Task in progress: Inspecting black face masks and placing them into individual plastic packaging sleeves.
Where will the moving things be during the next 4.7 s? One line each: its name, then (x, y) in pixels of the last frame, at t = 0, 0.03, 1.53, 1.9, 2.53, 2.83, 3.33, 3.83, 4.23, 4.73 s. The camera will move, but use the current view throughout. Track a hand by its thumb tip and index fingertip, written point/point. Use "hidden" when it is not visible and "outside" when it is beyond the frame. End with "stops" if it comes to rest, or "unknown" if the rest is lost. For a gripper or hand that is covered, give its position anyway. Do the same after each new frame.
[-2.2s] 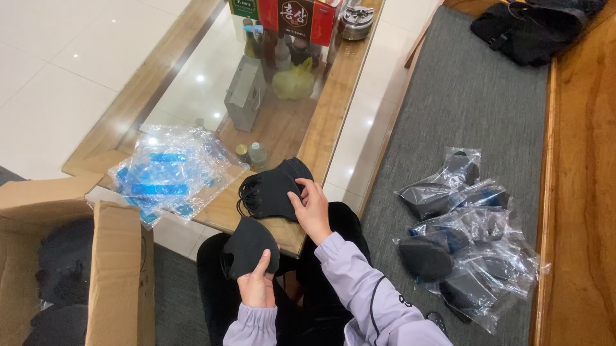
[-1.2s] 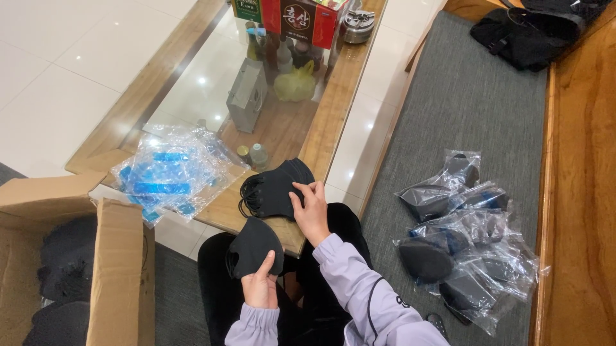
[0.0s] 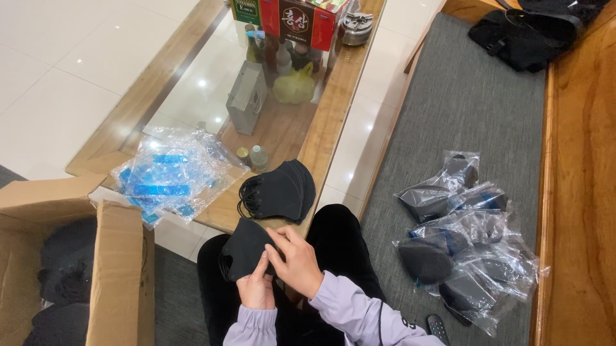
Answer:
black face mask: (248, 248) (248, 248) (273, 196) (274, 196) (275, 197) (275, 196) (277, 195) (277, 195) (277, 195) hidden
black face mask: hidden hidden (246, 251) (248, 250) (251, 252) (251, 251) (251, 250) (250, 248) (248, 245) (272, 194)
left hand: (264, 256)/(261, 248) (264, 256)/(261, 248) (259, 260)/(262, 251) (260, 260)/(261, 250) (263, 260)/(266, 251) (264, 260)/(269, 254) (264, 258)/(271, 255) (264, 257)/(267, 256) (267, 255)/(275, 255) (272, 260)/(269, 247)
right hand: (269, 249)/(268, 231) (268, 250)/(267, 231) (292, 198)/(293, 196) (293, 199)/(296, 194) (295, 200)/(297, 187) (294, 199)/(294, 189) (292, 207)/(296, 188) (270, 245)/(267, 233) (270, 243)/(270, 237) (292, 195)/(294, 192)

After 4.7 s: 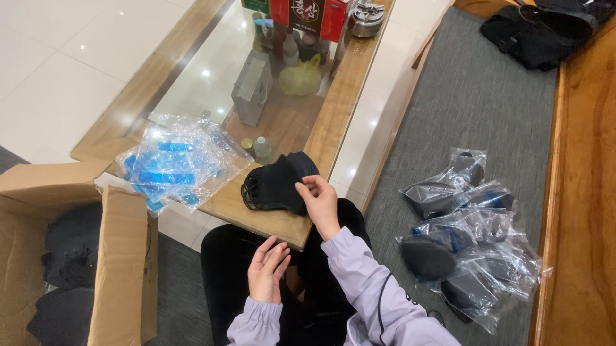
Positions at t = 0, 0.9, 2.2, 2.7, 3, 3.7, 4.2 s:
stack of black face masks: (285, 182) (283, 199) (284, 211) (281, 214) (284, 210) (288, 212) (286, 218)
left hand: (277, 251)/(275, 238) (271, 251)/(269, 239) (274, 230)/(267, 196) (275, 234)/(270, 199) (274, 227)/(271, 197) (275, 229)/(279, 197) (271, 235)/(279, 201)
right hand: (299, 187)/(301, 184) (296, 202)/(313, 173) (277, 231)/(286, 200) (281, 228)/(287, 198) (282, 225)/(286, 195) (284, 228)/(288, 194) (293, 231)/(290, 204)

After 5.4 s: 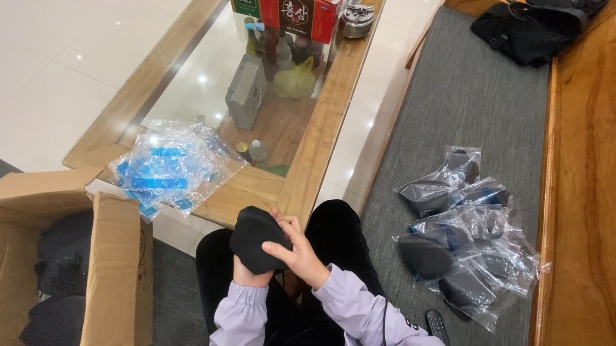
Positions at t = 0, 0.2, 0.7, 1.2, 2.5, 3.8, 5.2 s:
stack of black face masks: (259, 238) (259, 240) (277, 201) (273, 206) (292, 199) (282, 222) (271, 225)
clear plastic sleeve: hidden hidden hidden (177, 172) (239, 193) (267, 214) (268, 223)
left hand: (238, 223)/(254, 213) (244, 220)/(252, 211) (210, 204)/(205, 192) (183, 178)/(175, 171) (264, 203)/(261, 203) (260, 227)/(259, 207) (254, 242)/(258, 223)
right hand: (267, 247)/(267, 223) (267, 248)/(266, 229) (280, 200)/(284, 197) (272, 204)/(279, 201) (291, 200)/(299, 198) (292, 218)/(288, 211) (286, 237)/(286, 216)

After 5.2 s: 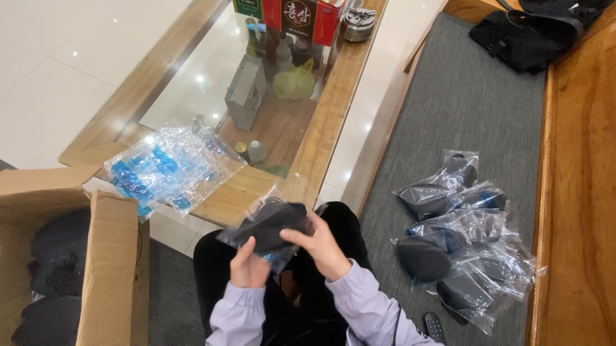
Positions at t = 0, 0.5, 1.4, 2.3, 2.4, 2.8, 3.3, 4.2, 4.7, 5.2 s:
stack of black face masks: (271, 225) (288, 222) (465, 260) (428, 305) stops
clear plastic sleeve: (269, 223) (286, 220) (460, 258) (436, 305) stops
stack of black face masks: (50, 322) (50, 322) (50, 322) (50, 322) (50, 322) (50, 322) (51, 324) outside (116, 297) (219, 235)
left hand: (254, 242)/(258, 223) (276, 233)/(263, 205) (269, 239)/(265, 223) (189, 257)/(180, 242) (145, 269)/(134, 253) outside (43, 330)/(22, 314) (50, 345)/(24, 323) unknown
right hand: (286, 237)/(286, 215) (285, 242)/(288, 208) (441, 267)/(451, 256) (433, 259)/(462, 240) (394, 240)/(398, 225) (281, 241)/(276, 229) (272, 243)/(267, 236) (276, 239)/(271, 232) (277, 237)/(272, 231) (253, 257)/(254, 218)

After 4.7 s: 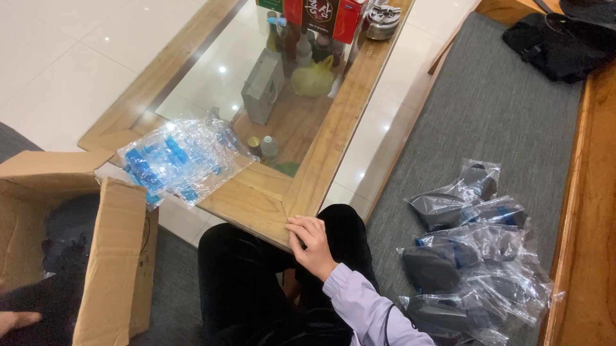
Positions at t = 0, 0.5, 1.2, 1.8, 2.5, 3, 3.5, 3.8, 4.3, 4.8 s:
stack of black face masks: (135, 279) (234, 227) (284, 221) (286, 226) (287, 195) (263, 218) (261, 221) (261, 220) (233, 224) (254, 225)
black face mask: hidden hidden hidden hidden hidden hidden (272, 215) (273, 216) (301, 189) (303, 190)
right hand: (291, 234)/(286, 227) (266, 253)/(269, 214) (283, 237)/(290, 213) (289, 241)/(288, 217) (293, 219)/(295, 199) (279, 233)/(295, 198) (286, 229)/(288, 222) (291, 221)/(294, 215) (315, 197)/(319, 194) (315, 199)/(318, 188)

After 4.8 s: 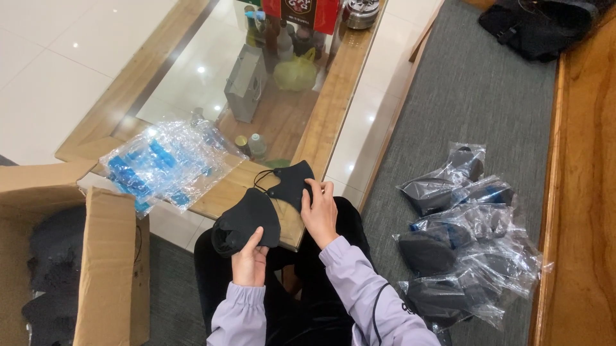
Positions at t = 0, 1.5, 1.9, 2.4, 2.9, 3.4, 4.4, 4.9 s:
black face mask: hidden (266, 202) (290, 187) (290, 186) (290, 186) (291, 183) (291, 183) hidden
black face mask: hidden hidden hidden hidden hidden (250, 217) (261, 203) (288, 188)
right hand: (306, 193)/(307, 182) (288, 207)/(290, 200) (309, 191)/(313, 184) (306, 194)/(306, 184) (300, 199)/(298, 189) (270, 230)/(274, 206) (284, 209)/(285, 202) (302, 197)/(308, 186)

